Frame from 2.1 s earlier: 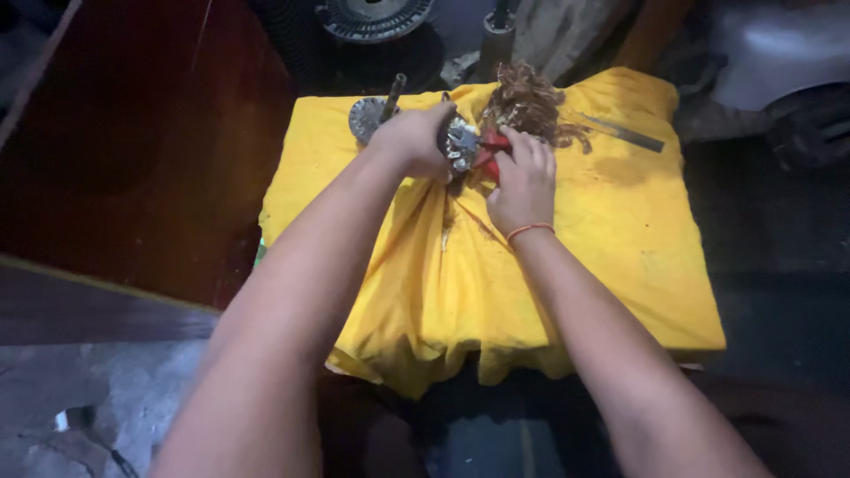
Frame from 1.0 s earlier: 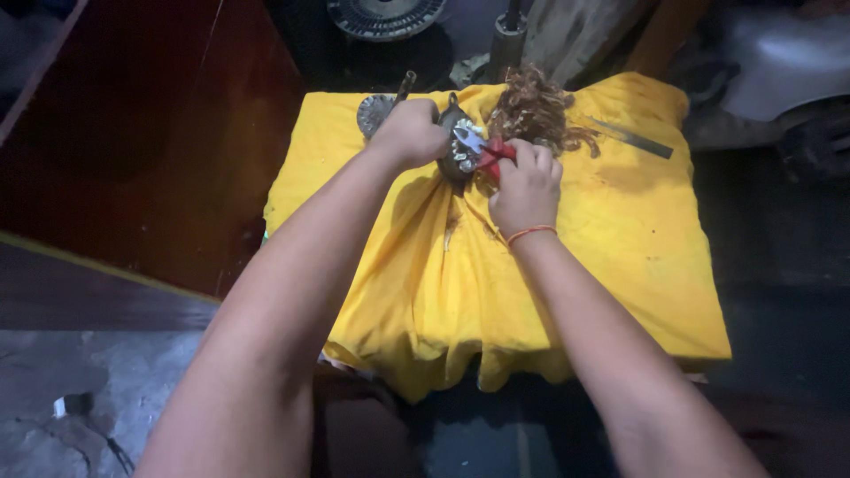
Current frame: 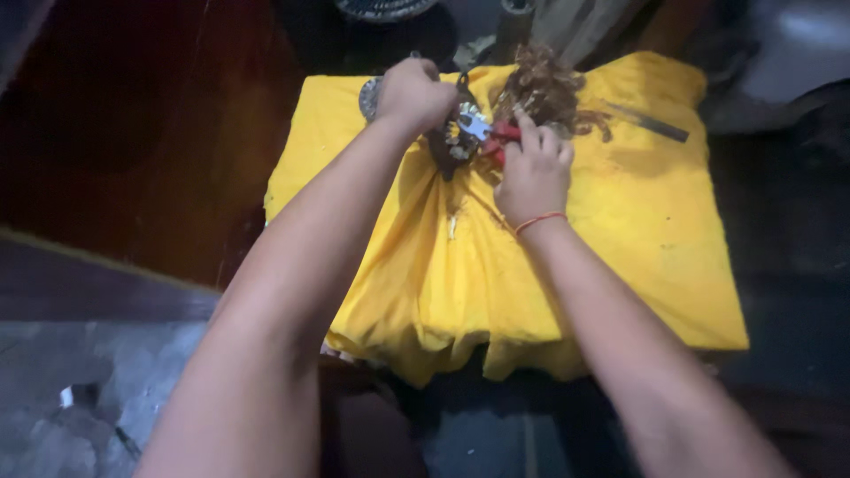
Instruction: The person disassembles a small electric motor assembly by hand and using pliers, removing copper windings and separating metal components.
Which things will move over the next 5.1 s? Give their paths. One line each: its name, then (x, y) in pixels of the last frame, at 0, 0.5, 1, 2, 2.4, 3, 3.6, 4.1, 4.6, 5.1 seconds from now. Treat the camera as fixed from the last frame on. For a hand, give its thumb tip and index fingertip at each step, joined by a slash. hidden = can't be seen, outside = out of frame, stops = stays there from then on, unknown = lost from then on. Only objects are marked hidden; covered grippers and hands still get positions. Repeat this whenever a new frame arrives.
round metal motor stator: (454, 133) (453, 133) (451, 101) (434, 116) (441, 100) (437, 107) (441, 101) (442, 97) stops
red-handled pliers: (498, 139) (496, 134) (503, 116) (483, 122) (470, 123) (468, 133) (496, 122) (480, 126) (487, 127) (482, 138)
left hand: (451, 101)/(437, 84) (453, 105)/(431, 96) (465, 115)/(451, 66) (458, 118)/(449, 53) (445, 124)/(442, 54) (435, 151)/(439, 65) (445, 140)/(429, 54) (448, 128)/(429, 55) (451, 119)/(430, 46) (450, 103)/(426, 88)
right hand: (508, 172)/(506, 150) (514, 175)/(522, 152) (503, 142)/(503, 140) (499, 142)/(487, 138) (473, 144)/(463, 144) (477, 141)/(455, 133) (502, 155)/(492, 139) (492, 154)/(482, 138) (484, 150)/(480, 148) (496, 158)/(486, 142)

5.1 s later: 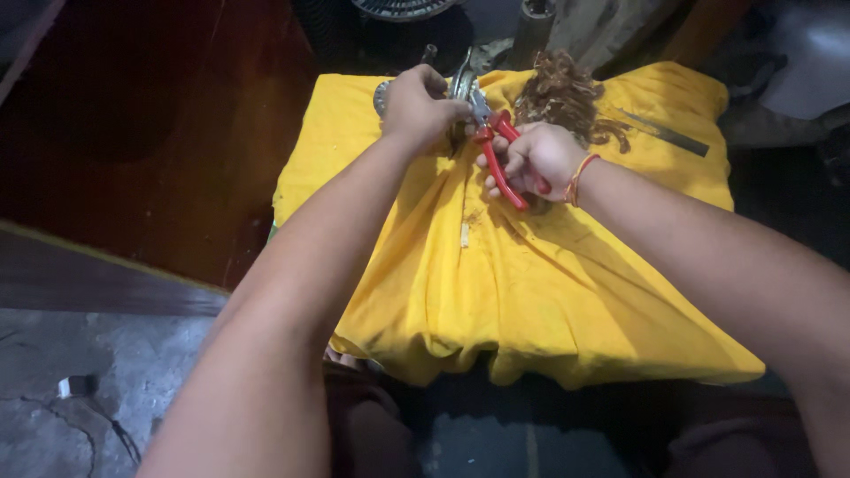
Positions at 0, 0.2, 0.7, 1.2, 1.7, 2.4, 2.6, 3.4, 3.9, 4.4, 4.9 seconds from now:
red-handled pliers: (501, 146) (505, 132) (519, 157) (514, 197) stops
left hand: (466, 109)/(442, 93) (467, 105)/(448, 93) (478, 105)/(456, 85) (466, 103)/(452, 91) (459, 102)/(443, 88) (461, 105)/(440, 86) (460, 103)/(446, 91) (463, 103)/(452, 83) (460, 109)/(446, 90) (469, 114)/(459, 98) (453, 99)/(436, 96)
right hand: (513, 166)/(503, 150) (501, 166)/(488, 150) (508, 148)/(542, 174) (477, 98)/(483, 87) (473, 95)/(479, 91) (509, 145)/(517, 125) (469, 100)/(478, 85) (468, 118)/(469, 106) (476, 99)/(473, 105) (477, 115)/(472, 111) (477, 75)/(467, 85)

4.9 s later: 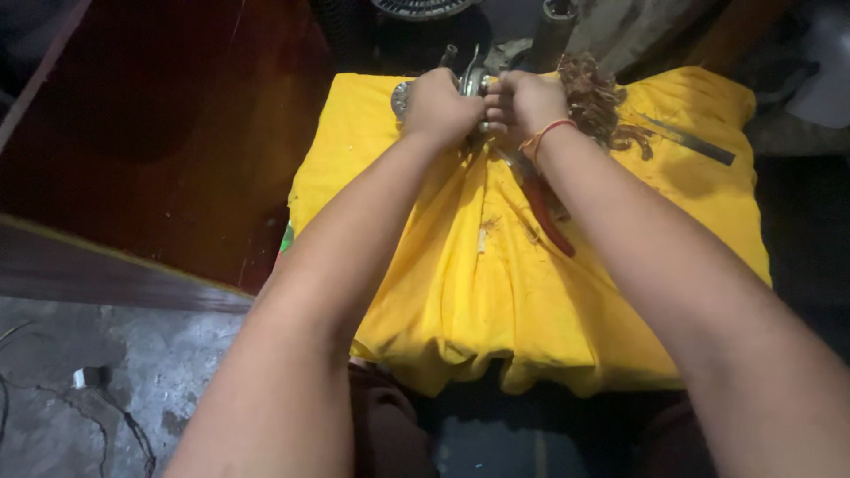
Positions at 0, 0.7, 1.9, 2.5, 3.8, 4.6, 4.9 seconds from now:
round metal motor stator: (474, 93) (485, 86) (481, 88) (486, 89) (493, 96) (493, 94) (498, 86)
left hand: (477, 98)/(459, 95) (489, 102)/(469, 80) (491, 105)/(471, 87) (500, 109)/(476, 82) (495, 112)/(481, 84) (500, 112)/(473, 80) (506, 101)/(483, 87)
right hand: (501, 74)/(490, 84) (506, 72)/(511, 91) (506, 82)/(496, 91) (506, 84)/(500, 94) (513, 85)/(497, 90) (511, 90)/(502, 94) (520, 94)/(518, 89)

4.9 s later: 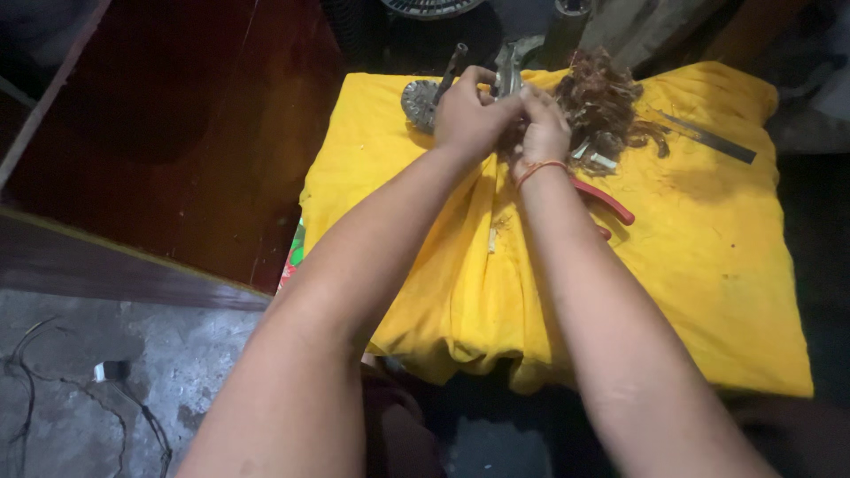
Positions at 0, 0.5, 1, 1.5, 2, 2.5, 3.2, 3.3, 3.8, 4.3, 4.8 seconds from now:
round metal motor stator: (507, 88) (501, 93) (499, 96) (489, 100) (491, 107) (497, 110) (491, 111) (490, 109) (497, 107) (499, 102) (493, 105)
left hand: (516, 102)/(493, 88) (489, 92)/(486, 85) (485, 95)/(477, 96) (471, 87)/(466, 92) (498, 98)/(468, 95) (499, 81)/(483, 95) (490, 77)/(469, 84) (489, 74)/(469, 82) (502, 79)/(483, 85) (507, 81)/(484, 85) (497, 94)/(475, 69)
right hand: (530, 95)/(528, 90) (495, 106)/(513, 84) (497, 112)/(507, 84) (480, 116)/(505, 84) (470, 124)/(496, 92) (474, 119)/(504, 82) (500, 88)/(500, 81) (499, 87)/(502, 79) (514, 83)/(508, 90) (520, 77)/(513, 89) (504, 89)/(506, 81)

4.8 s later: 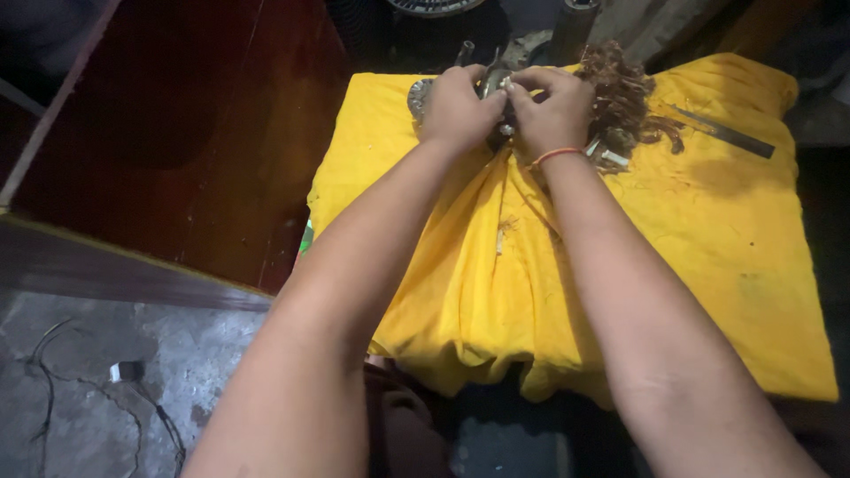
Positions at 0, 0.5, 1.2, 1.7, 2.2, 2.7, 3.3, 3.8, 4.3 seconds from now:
round metal motor stator: (502, 102) (501, 94) (503, 88) (502, 98) (499, 103) (506, 106) (494, 102) (497, 120) (496, 123)
red-handled pliers: (594, 198) (594, 198) (594, 198) (594, 198) (566, 200) (579, 189) (592, 150) (560, 135) (563, 132)
left hand: (506, 90)/(483, 65) (513, 122)/(500, 86) (510, 92)/(500, 55) (501, 114)/(495, 80) (513, 122)/(491, 81) (508, 149)/(497, 63) (495, 40)/(475, 46) (489, 57)/(477, 77) (486, 59)/(476, 80)
right hand: (513, 85)/(514, 78) (515, 86)/(521, 87) (523, 80)/(522, 82) (581, 176)/(591, 152) (558, 213)/(567, 172) (575, 208)/(570, 193) (596, 178)/(601, 173) (572, 178)/(557, 143) (576, 185)/(568, 142)

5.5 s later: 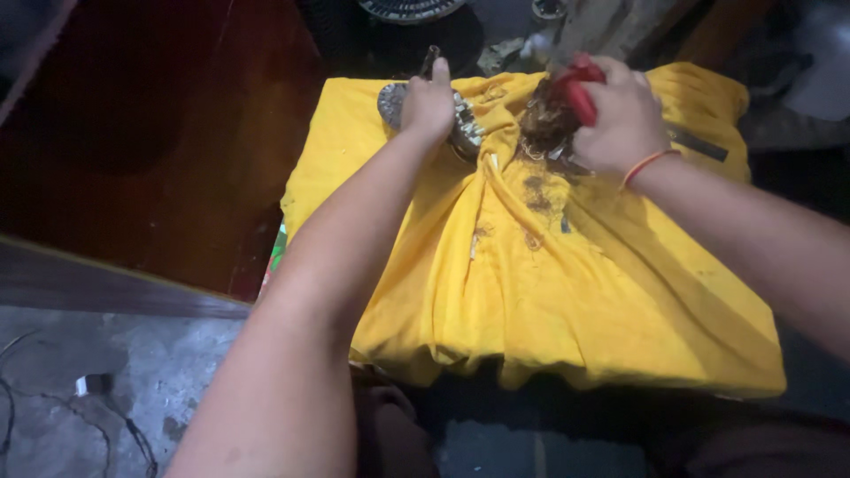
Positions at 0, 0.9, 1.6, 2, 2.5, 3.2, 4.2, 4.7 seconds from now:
red-handled pliers: (579, 88) (521, 116) (525, 113) (522, 117) (605, 72) (517, 132) (532, 120) (530, 120)
left hand: (441, 60)/(432, 85) (450, 59)/(437, 80) (452, 58)/(438, 81) (451, 56)/(433, 77) (446, 65)/(431, 89) (443, 50)/(441, 79) (470, 53)/(458, 74) (467, 53)/(456, 78)
right hand: (592, 117)/(578, 81) (543, 154)/(539, 122) (548, 147)/(539, 116) (547, 143)/(544, 123) (587, 120)/(570, 95) (535, 184)/(527, 145) (541, 182)/(540, 125) (558, 173)/(538, 123)

